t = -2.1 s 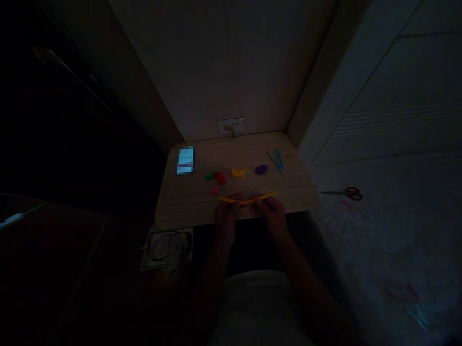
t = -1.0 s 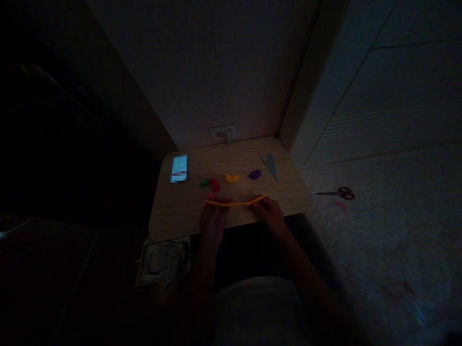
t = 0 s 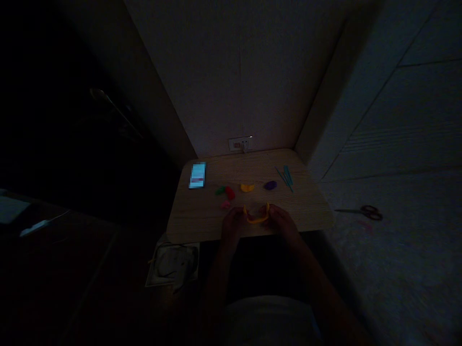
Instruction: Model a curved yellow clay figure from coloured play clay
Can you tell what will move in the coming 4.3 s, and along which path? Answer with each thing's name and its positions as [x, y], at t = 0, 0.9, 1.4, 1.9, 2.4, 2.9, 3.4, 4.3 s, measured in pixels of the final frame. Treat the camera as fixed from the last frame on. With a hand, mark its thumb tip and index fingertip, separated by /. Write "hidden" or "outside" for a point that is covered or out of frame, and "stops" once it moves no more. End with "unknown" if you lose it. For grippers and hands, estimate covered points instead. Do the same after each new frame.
left hand: [247, 213]/[246, 213] [235, 209]/[237, 214] [237, 209]/[237, 212] [235, 210]/[234, 209] [240, 211]/[237, 208] [239, 212]/[238, 209] [242, 210]/[243, 213] [243, 212]/[243, 208]
right hand: [268, 208]/[262, 214] [274, 207]/[272, 220] [273, 208]/[267, 216] [273, 208]/[267, 209] [266, 212]/[261, 215] [262, 214]/[258, 213] [259, 216]/[255, 216] [263, 213]/[259, 212]

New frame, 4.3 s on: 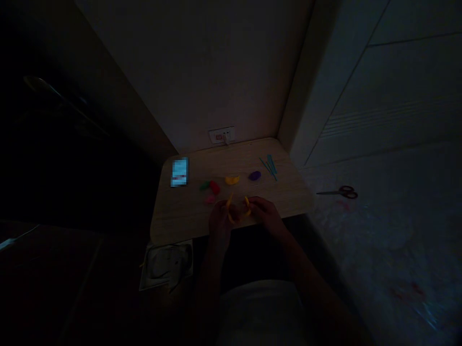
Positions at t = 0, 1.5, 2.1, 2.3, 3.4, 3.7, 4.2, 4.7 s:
large yellow clay piece: [238, 213] [221, 198] [222, 195] [225, 200] [236, 205] [240, 201] [256, 195] [246, 196]
left hand: [227, 206]/[228, 202] [221, 200]/[218, 198] [223, 194]/[224, 195] [225, 196]/[227, 196] [215, 193]/[221, 197] [235, 200]/[236, 199] [208, 203]/[206, 199] [233, 194]/[240, 188]
right hand: [247, 204]/[244, 204] [261, 196]/[258, 194] [254, 195]/[252, 193] [251, 197]/[251, 195] [242, 203]/[239, 199] [247, 196]/[233, 200] [253, 192]/[254, 190] [246, 190]/[238, 186]

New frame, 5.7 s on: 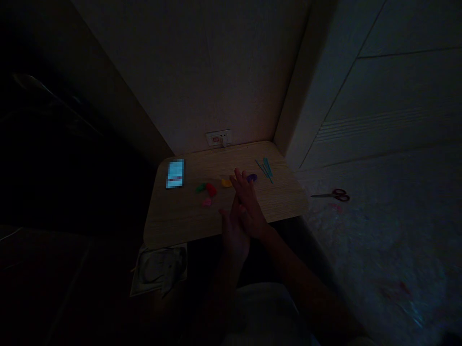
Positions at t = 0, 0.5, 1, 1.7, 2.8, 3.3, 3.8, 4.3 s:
left hand: [221, 206]/[243, 190] [241, 215]/[218, 193] [217, 207]/[234, 188] [239, 203]/[238, 200] [233, 208]/[236, 199] stops
right hand: [239, 210]/[231, 176] [194, 280]/[195, 210] [221, 230]/[220, 186] [277, 178]/[276, 175] [265, 168]/[269, 165] [264, 163]/[268, 161] [271, 162]/[273, 162] [277, 171]/[272, 172]

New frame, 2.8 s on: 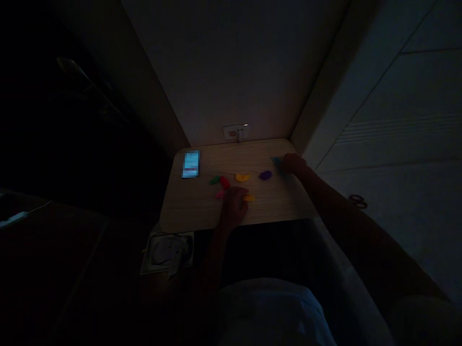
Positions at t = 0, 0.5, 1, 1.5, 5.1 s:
teal plastic clay knife: [279, 161] [277, 159] [280, 161] [293, 165] hidden
right hand: [280, 165]/[284, 163] [280, 160]/[284, 159] [287, 159]/[289, 159] [294, 169]/[288, 169] unknown

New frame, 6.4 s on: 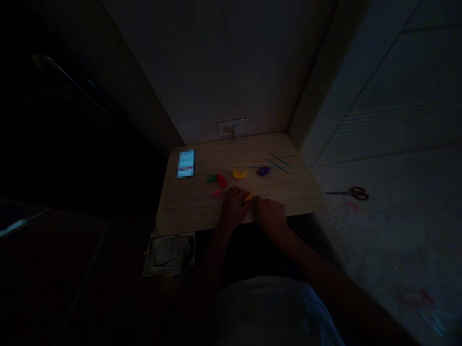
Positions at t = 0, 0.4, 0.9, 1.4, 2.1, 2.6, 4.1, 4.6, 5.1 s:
large yellow clay piece: [248, 197] [247, 197] [245, 194] [244, 197] [242, 194] [240, 191] stops
teal plastic clay knife: [255, 197] [256, 201] [260, 195] [251, 200] [265, 192] [272, 184] stops
left hand: [250, 199]/[251, 198] [249, 199]/[249, 199] [243, 199]/[246, 194] [244, 200]/[246, 196] [239, 198]/[245, 191] [252, 203]/[253, 194] [251, 197]/[254, 201] [250, 197]/[253, 196] [265, 203]/[265, 200]
right hand: [259, 203]/[258, 205] [263, 208]/[262, 209] [264, 200]/[264, 204] [254, 205]/[257, 210] [269, 197]/[267, 201] [276, 187]/[274, 182] [253, 205]/[249, 199] [264, 196]/[257, 195] [260, 200]/[257, 178]

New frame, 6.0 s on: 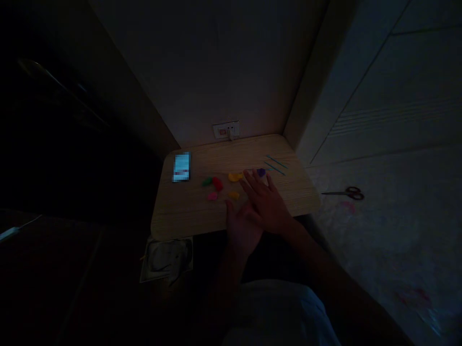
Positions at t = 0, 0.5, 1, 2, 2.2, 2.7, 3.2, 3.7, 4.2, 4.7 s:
left hand: [227, 195]/[262, 193] [236, 200]/[265, 190] unknown
right hand: [236, 215]/[237, 180] [232, 214]/[232, 179] [223, 221]/[218, 187] [272, 185]/[264, 174] [258, 201]/[253, 193] [252, 203]/[254, 200] [254, 206]/[259, 195] [253, 205]/[251, 204] stops

